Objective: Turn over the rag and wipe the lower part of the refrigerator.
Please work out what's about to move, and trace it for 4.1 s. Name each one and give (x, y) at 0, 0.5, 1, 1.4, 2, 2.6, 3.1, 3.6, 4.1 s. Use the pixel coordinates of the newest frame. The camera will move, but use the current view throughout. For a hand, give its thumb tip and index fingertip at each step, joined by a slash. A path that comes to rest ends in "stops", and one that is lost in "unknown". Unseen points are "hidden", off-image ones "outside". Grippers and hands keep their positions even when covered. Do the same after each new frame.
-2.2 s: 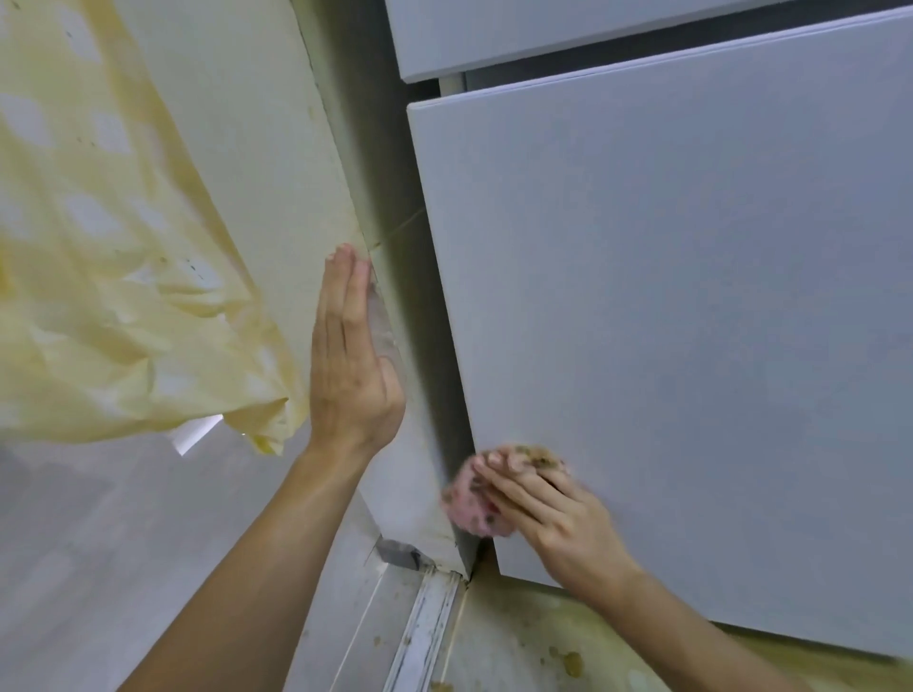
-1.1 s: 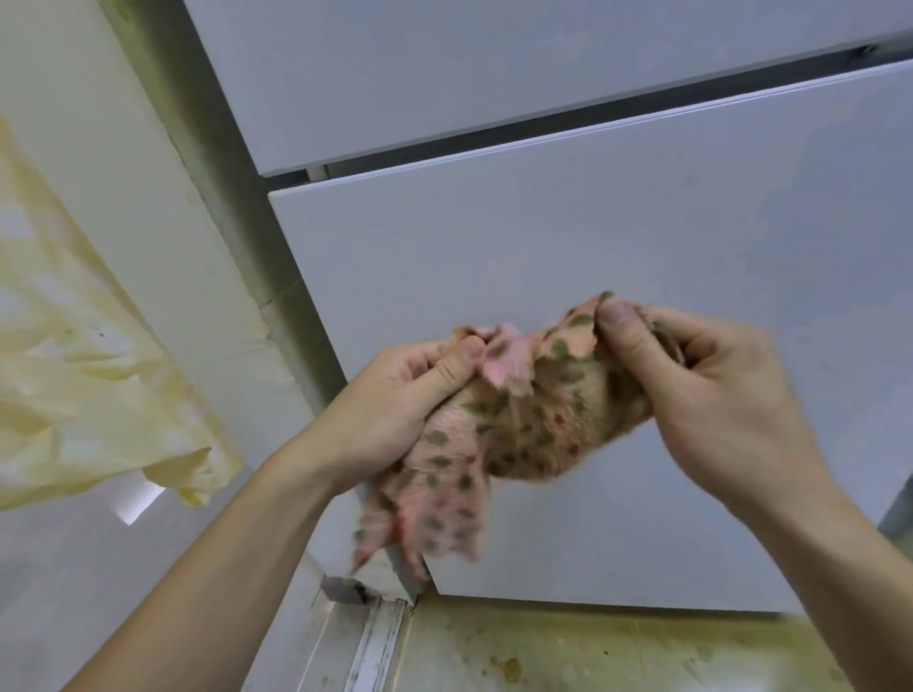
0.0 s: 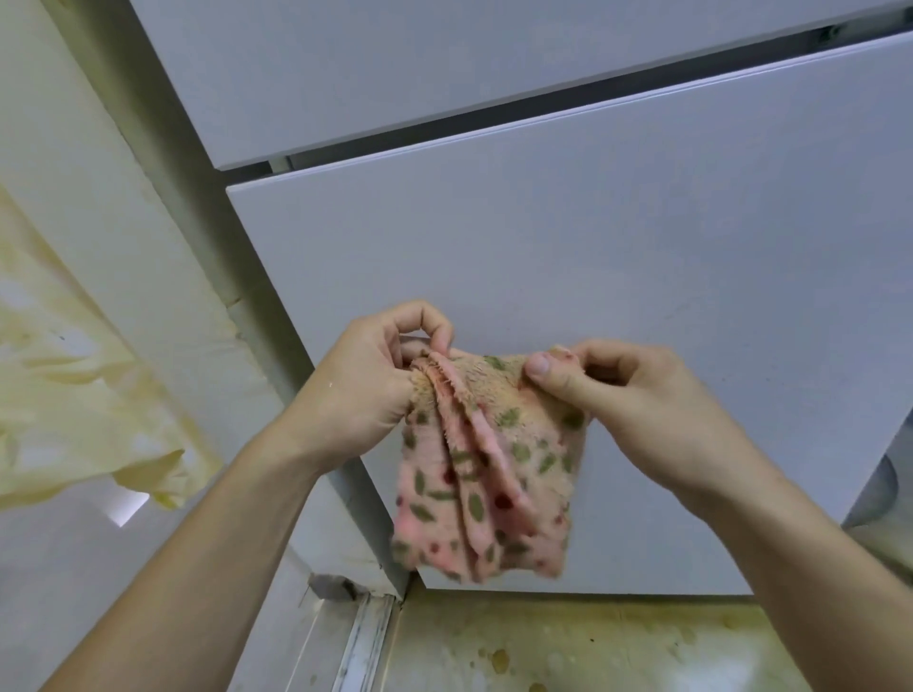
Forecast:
pink patterned rag: (488, 459) (507, 420) (509, 426) (455, 429) (429, 411) (434, 373) (342, 233) (472, 486) (496, 363)
left hand: (449, 398)/(436, 366) (406, 406)/(414, 416) (470, 399)/(457, 350) (448, 373)/(465, 340) (391, 364)/(411, 358) (315, 349)/(304, 322) (245, 342)/(199, 289) (271, 355)/(234, 303) (358, 357)/(327, 301)
right hand: (529, 357)/(542, 397) (563, 344)/(560, 306) (548, 320)/(549, 325) (484, 388)/(442, 349) (441, 353)/(469, 342) (414, 402)/(384, 355) (276, 280)/(265, 217) (492, 514)/(433, 476) (459, 394)/(449, 346)

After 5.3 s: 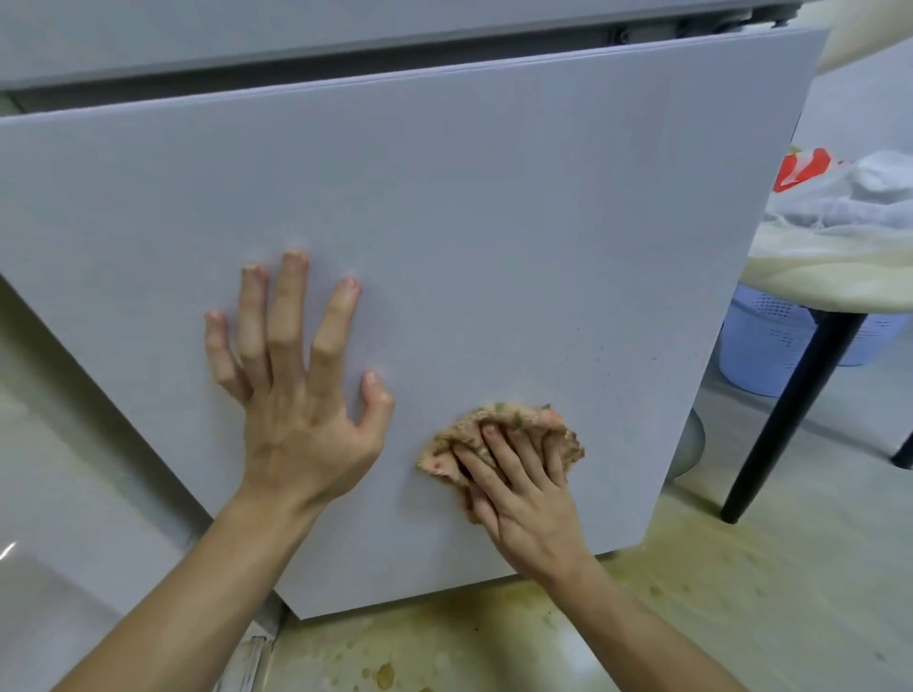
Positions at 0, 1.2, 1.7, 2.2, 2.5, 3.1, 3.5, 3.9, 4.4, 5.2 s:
pink patterned rag: (502, 449) (671, 210) (638, 434) (740, 146) (677, 379) (723, 185) (631, 411) (568, 411) (485, 394) (668, 316)
left hand: (365, 362)/(337, 267) (463, 351)/(480, 244) (488, 350)/(492, 242) (494, 350)/(498, 243) (492, 348)/(498, 243) (493, 350)/(497, 242) (467, 378)/(471, 282) (390, 398)/(367, 314) (332, 401)/(288, 309) (423, 388)/(413, 303)
right hand: (471, 479)/(463, 432) (613, 280)/(639, 175) (611, 468)/(605, 418) (690, 216)/(710, 126) (648, 401)/(667, 367) (675, 220)/(729, 137) (578, 431)/(619, 382) (513, 442)/(518, 392) (433, 431)/(427, 379) (617, 338)/(664, 282)

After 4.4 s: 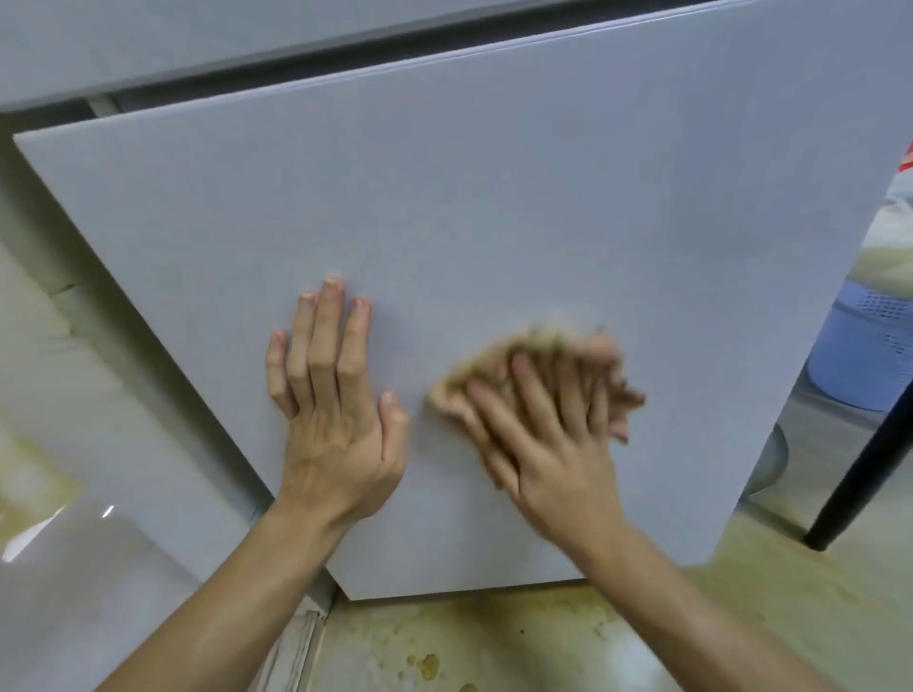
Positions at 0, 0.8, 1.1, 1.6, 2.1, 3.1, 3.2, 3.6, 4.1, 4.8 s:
pink patterned rag: (539, 390) (753, 310) (615, 519) (571, 292) (521, 468) (541, 377) (608, 287) (622, 456) (685, 250) (381, 481)
left hand: (385, 389)/(345, 296) (475, 380)/(467, 291) (442, 418)/(432, 342) (391, 416)/(361, 349) (371, 417)/(342, 355) (311, 392)/(267, 326) (314, 385)/(271, 319) (336, 385)/(294, 321) (338, 381)/(295, 318) (239, 438)/(190, 358)
right hand: (483, 424)/(480, 371) (691, 333)/(750, 271) (586, 562)/(582, 512) (514, 303)/(542, 242) (521, 486)/(477, 458) (546, 415)/(497, 364) (592, 333)/(580, 250) (596, 483)/(596, 430) (609, 292)/(662, 202) (390, 509)/(335, 477)

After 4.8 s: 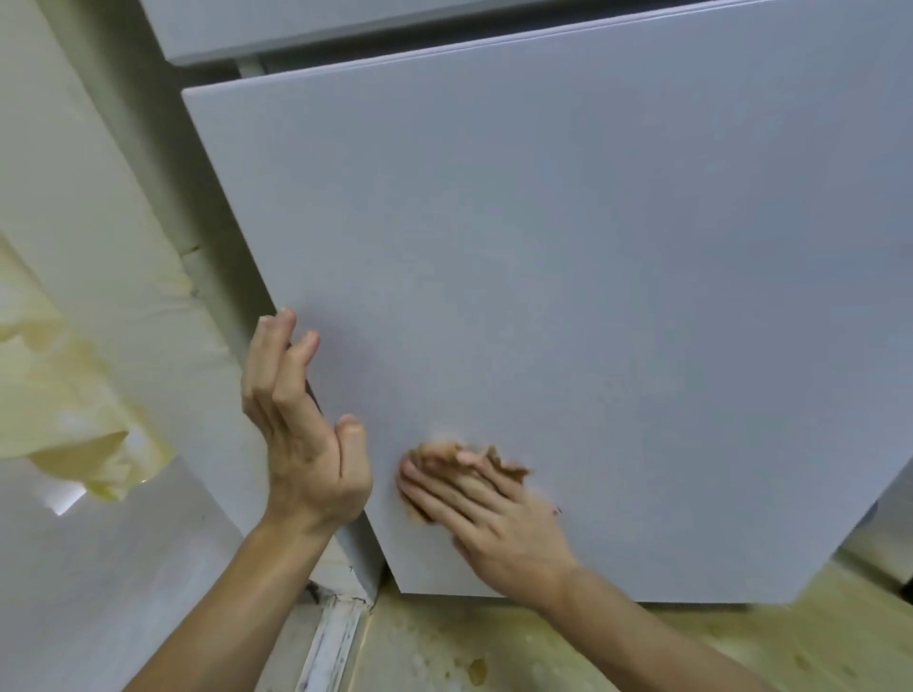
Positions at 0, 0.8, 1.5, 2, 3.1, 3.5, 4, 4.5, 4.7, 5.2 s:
pink patterned rag: (459, 474) (385, 462) (661, 252) (511, 559) (662, 411) (636, 551) (625, 614) outside outside hidden
left hand: (342, 414)/(308, 328) (258, 417)/(214, 330) (362, 402)/(316, 340) (359, 432)/(326, 363) (478, 448)/(462, 375) (484, 448)/(471, 377) (548, 580)/(558, 520) outside outside unknown
right hand: (465, 504)/(417, 465) (397, 498)/(346, 453) (614, 329)/(637, 223) (508, 589)/(466, 557) (655, 450)/(628, 402) (637, 576)/(586, 547) (663, 648)/(611, 586) outside outside unknown

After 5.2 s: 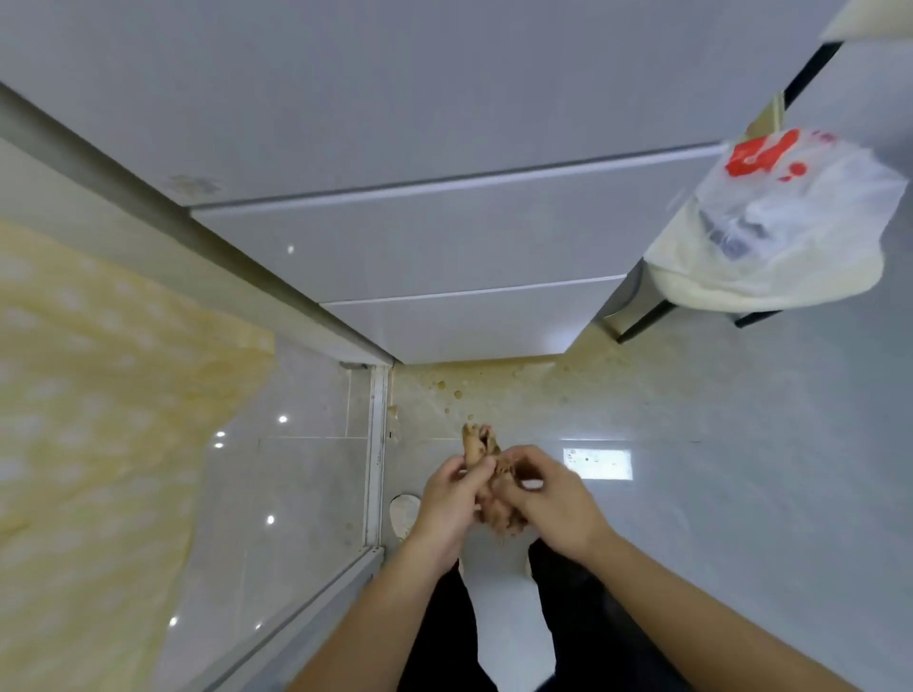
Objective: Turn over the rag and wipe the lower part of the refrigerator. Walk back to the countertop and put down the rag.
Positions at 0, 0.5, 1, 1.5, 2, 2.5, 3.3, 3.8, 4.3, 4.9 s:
pink patterned rag: (492, 478) (621, 509) outside outside outside outside outside outside outside outside
left hand: (494, 460)/(494, 466) (502, 448)/(519, 456) (562, 483)/(577, 484) (861, 525)/(883, 551) outside outside outside outside outside outside
right hand: (497, 481)/(496, 466) (694, 471)/(646, 472) outside outside outside outside outside outside outside outside

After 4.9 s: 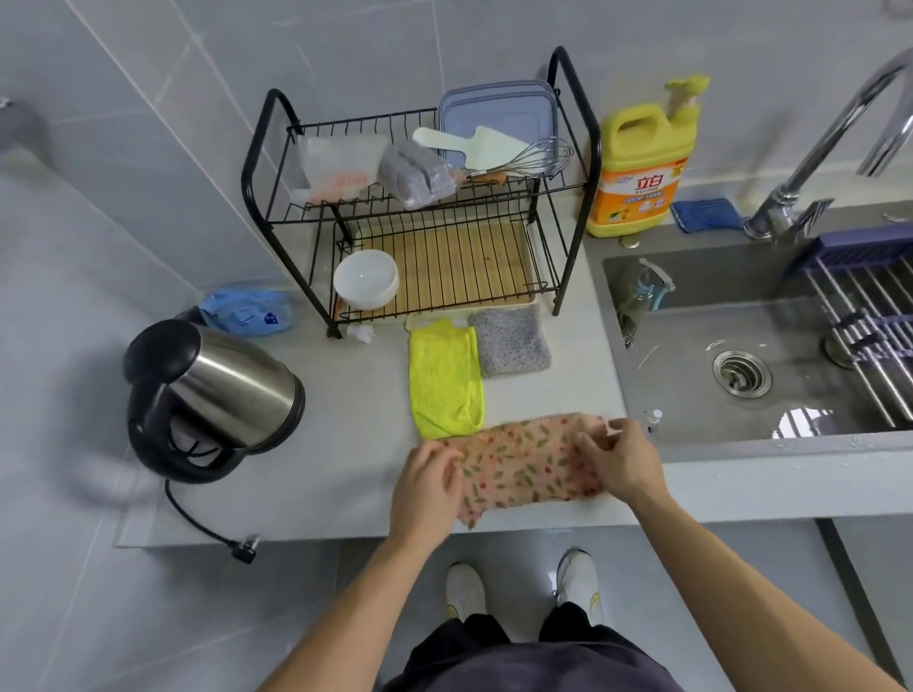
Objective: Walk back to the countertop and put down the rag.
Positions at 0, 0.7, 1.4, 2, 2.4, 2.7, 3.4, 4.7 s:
pink patterned rag: (525, 464) (499, 459) (513, 462) (518, 470) (530, 483) (532, 483) (532, 479) (534, 414)
left hand: (454, 466)/(457, 456) (487, 461)/(512, 476) (478, 467)/(463, 444) (497, 463)/(505, 447) (534, 443)/(535, 432) (514, 438)/(510, 439) (487, 449)/(490, 442) (512, 467)/(519, 427)
right hand: (578, 435)/(608, 428) (522, 443)/(523, 414) (500, 534)/(479, 520) (567, 518)/(578, 512) (574, 519)/(587, 516) (589, 500)/(600, 500) (561, 489)/(588, 492) (553, 451)/(552, 425)

